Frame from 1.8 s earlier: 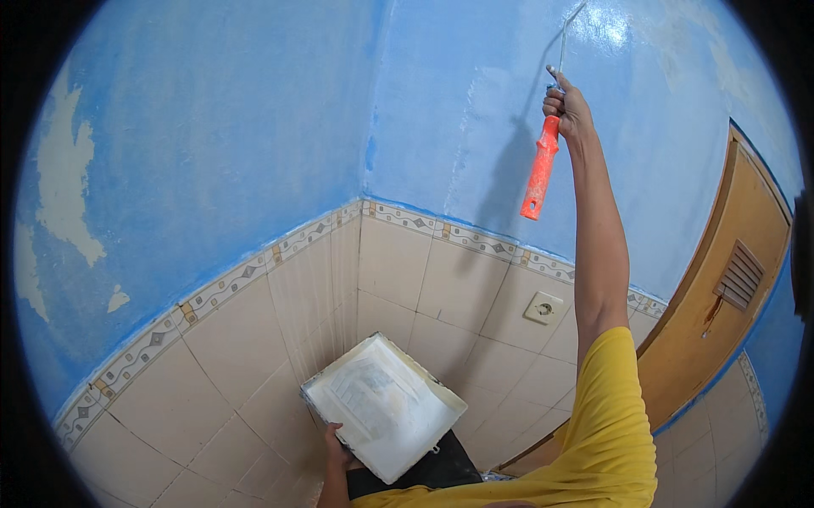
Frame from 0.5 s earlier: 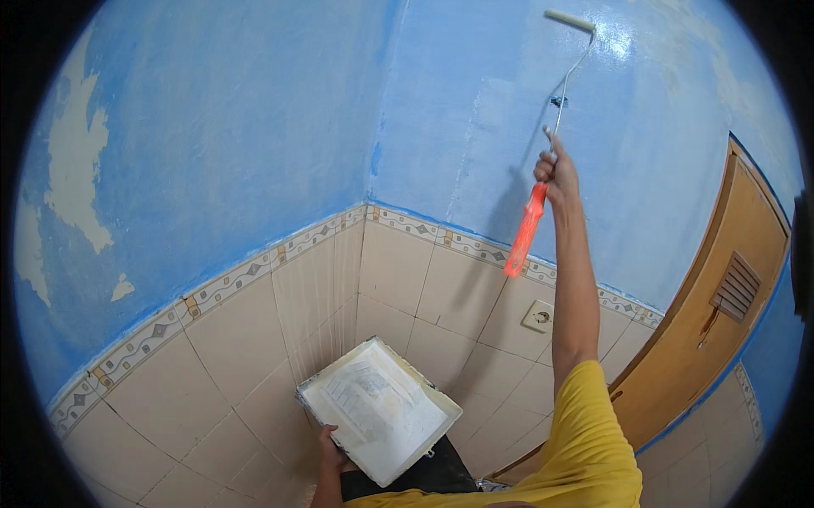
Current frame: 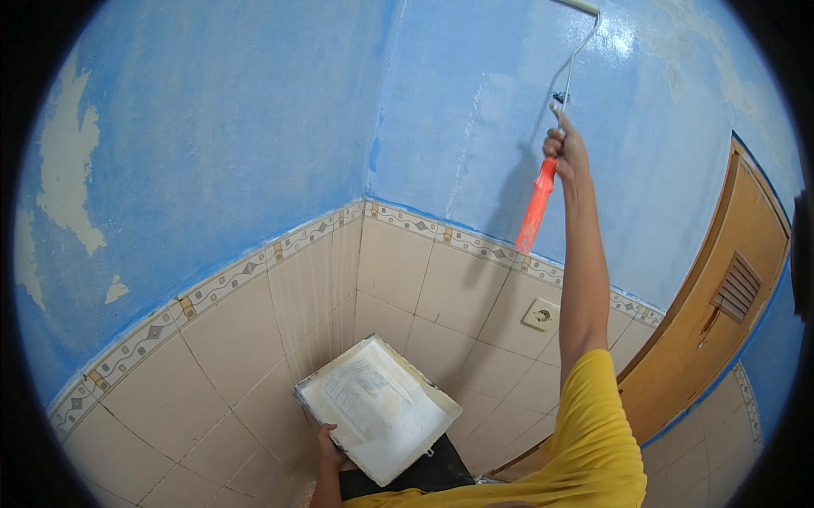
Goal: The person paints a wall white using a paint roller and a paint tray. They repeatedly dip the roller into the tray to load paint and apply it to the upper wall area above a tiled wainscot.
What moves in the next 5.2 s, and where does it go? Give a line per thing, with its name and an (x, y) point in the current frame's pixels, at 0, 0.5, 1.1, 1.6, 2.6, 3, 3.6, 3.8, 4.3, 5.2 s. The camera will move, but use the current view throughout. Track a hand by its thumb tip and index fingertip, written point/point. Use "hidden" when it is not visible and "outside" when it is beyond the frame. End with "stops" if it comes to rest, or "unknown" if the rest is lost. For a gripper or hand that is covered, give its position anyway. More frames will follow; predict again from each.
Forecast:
paint roller with orange handle: (563, 108) (532, 216) (550, 230) (586, 93) (520, 136) (497, 216) (518, 60) (508, 67) (473, 181) (442, 260)
right hand: (561, 113)/(551, 110) (534, 228)/(523, 219) (549, 243)/(538, 233) (586, 97)/(576, 93) (519, 141)/(508, 140) (496, 227)/(485, 224) (513, 62)/(503, 60) (505, 69)/(494, 67) (472, 189)/(462, 193) (438, 274)/(430, 276)

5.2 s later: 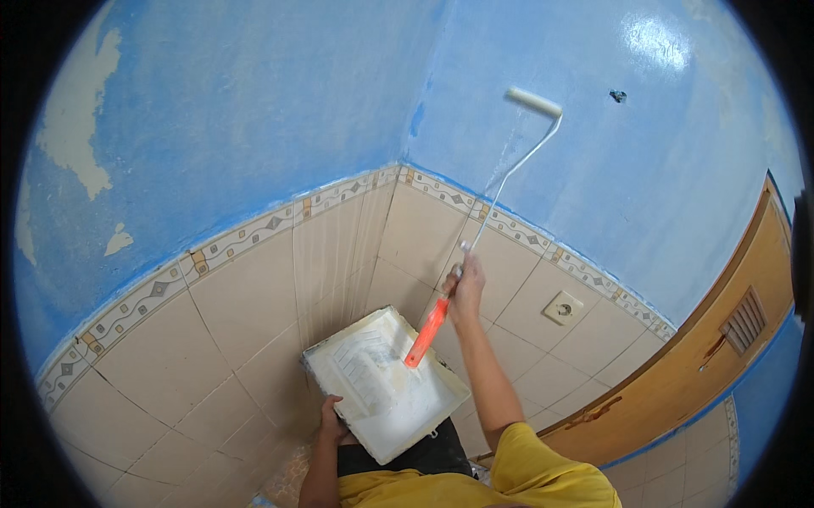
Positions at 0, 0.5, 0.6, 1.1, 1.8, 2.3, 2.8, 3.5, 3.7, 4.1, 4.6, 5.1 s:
paint roller with orange handle: (476, 237) (448, 286) (447, 288) (429, 313) (427, 319) (450, 327) (491, 251) (478, 347) (484, 338) (503, 297) (506, 285) (566, 145)
right hand: (469, 252)/(461, 252) (437, 308)/(428, 305) (436, 310)/(426, 306) (420, 330)/(410, 325) (418, 339)/(409, 334) (437, 347)/(427, 348) (481, 272)/(472, 266) (464, 373)/(454, 369) (473, 360)/(463, 355) (494, 318)/(484, 314) (497, 307)/(486, 302) (566, 148)/(552, 141)

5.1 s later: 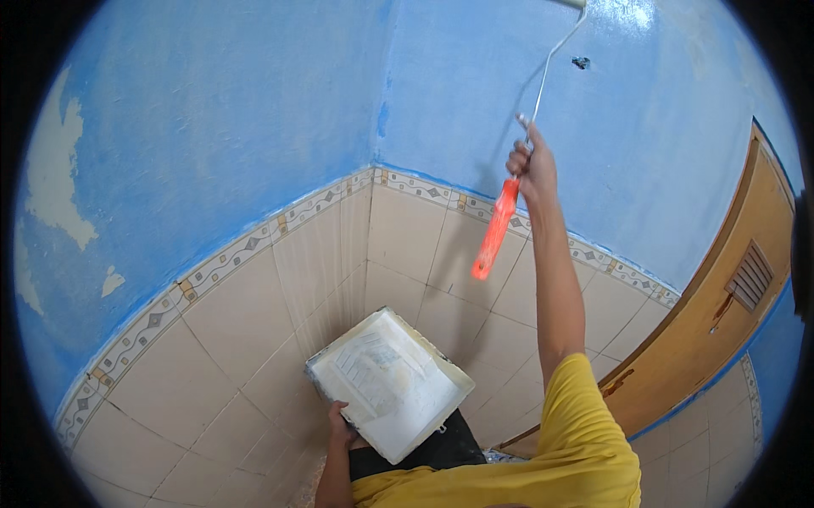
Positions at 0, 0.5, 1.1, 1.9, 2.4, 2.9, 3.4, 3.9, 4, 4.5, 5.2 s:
paint roller with orange handle: (533, 121) (503, 224) (458, 322) (508, 60) (490, 88) (460, 223) (454, 148) (465, 47) (464, 79) (482, 2) (432, 215)
right hand: (532, 124)/(518, 119) (505, 235)/(491, 232) (451, 348)/(444, 343) (506, 65)/(495, 66) (486, 92)/(476, 95) (453, 243)/(444, 236) (450, 155)/(442, 155) (465, 49)/(453, 50) (460, 83)/(447, 83) outside/(464, 3) (427, 232)/(417, 232)

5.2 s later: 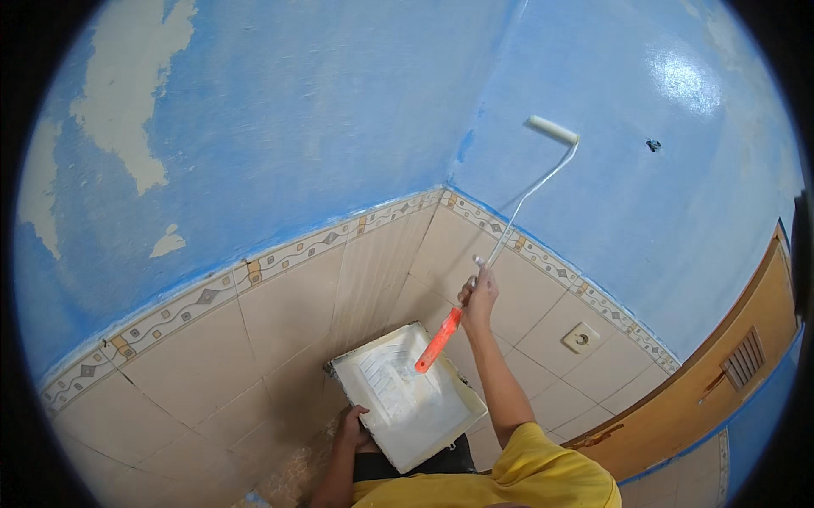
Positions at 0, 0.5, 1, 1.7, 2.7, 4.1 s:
paint roller with orange handle: (495, 250) (561, 84) (500, 185) (523, 110) (468, 242) (529, 60)
right hand: (487, 265)/(477, 263) (559, 85)/(546, 85) (499, 193)/(484, 192) (521, 113)/(507, 112) (462, 253)/(451, 253) (527, 60)/(512, 61)

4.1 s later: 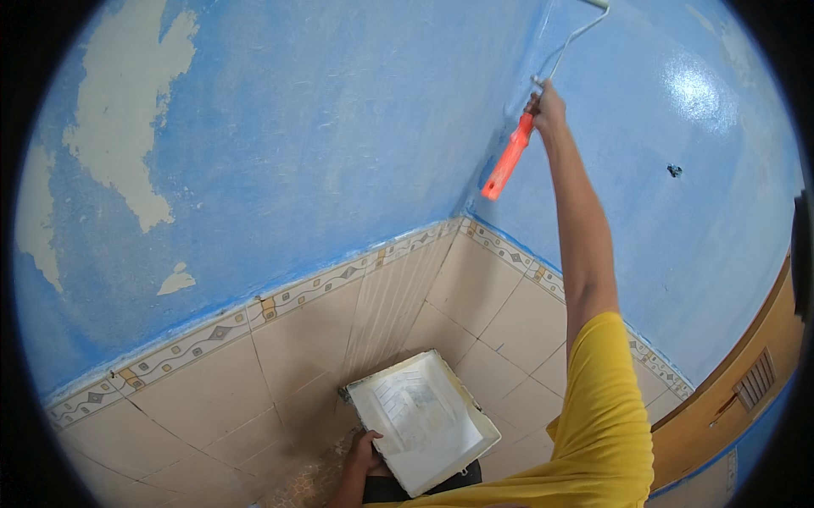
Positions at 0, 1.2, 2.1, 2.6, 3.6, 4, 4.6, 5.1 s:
paint roller with orange handle: (549, 81) (528, 115) (433, 289) (438, 263) (422, 313) (417, 298) (423, 289) (435, 274)
right hand: (548, 82)/(533, 82) (526, 115)/(509, 116) (421, 300)/(410, 300) (431, 274)/(418, 278) (414, 323)/(409, 321) (406, 312)/(398, 308) (409, 299)/(403, 294) (423, 285)/(415, 284)

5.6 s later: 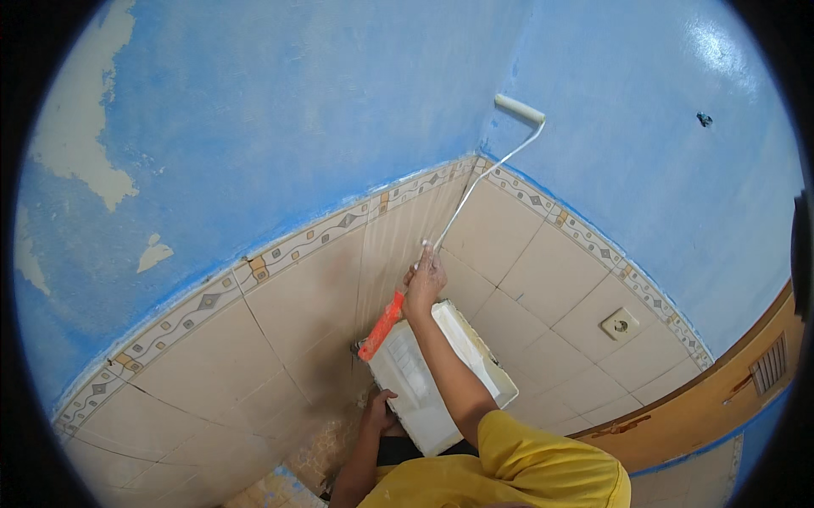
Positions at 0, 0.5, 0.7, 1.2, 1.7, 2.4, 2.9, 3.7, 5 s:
paint roller with orange handle: (443, 236) (464, 190) (454, 219) (490, 121) (454, 234) (436, 230) (437, 252) (438, 271) (424, 274)
right hand: (427, 250)/(419, 251) (451, 199)/(439, 197) (443, 229)/(433, 227) (482, 128)/(470, 127) (443, 245)/(433, 246) (421, 243)/(412, 242) (423, 265)/(415, 266) (425, 280)/(418, 277) (414, 282)/(405, 279)

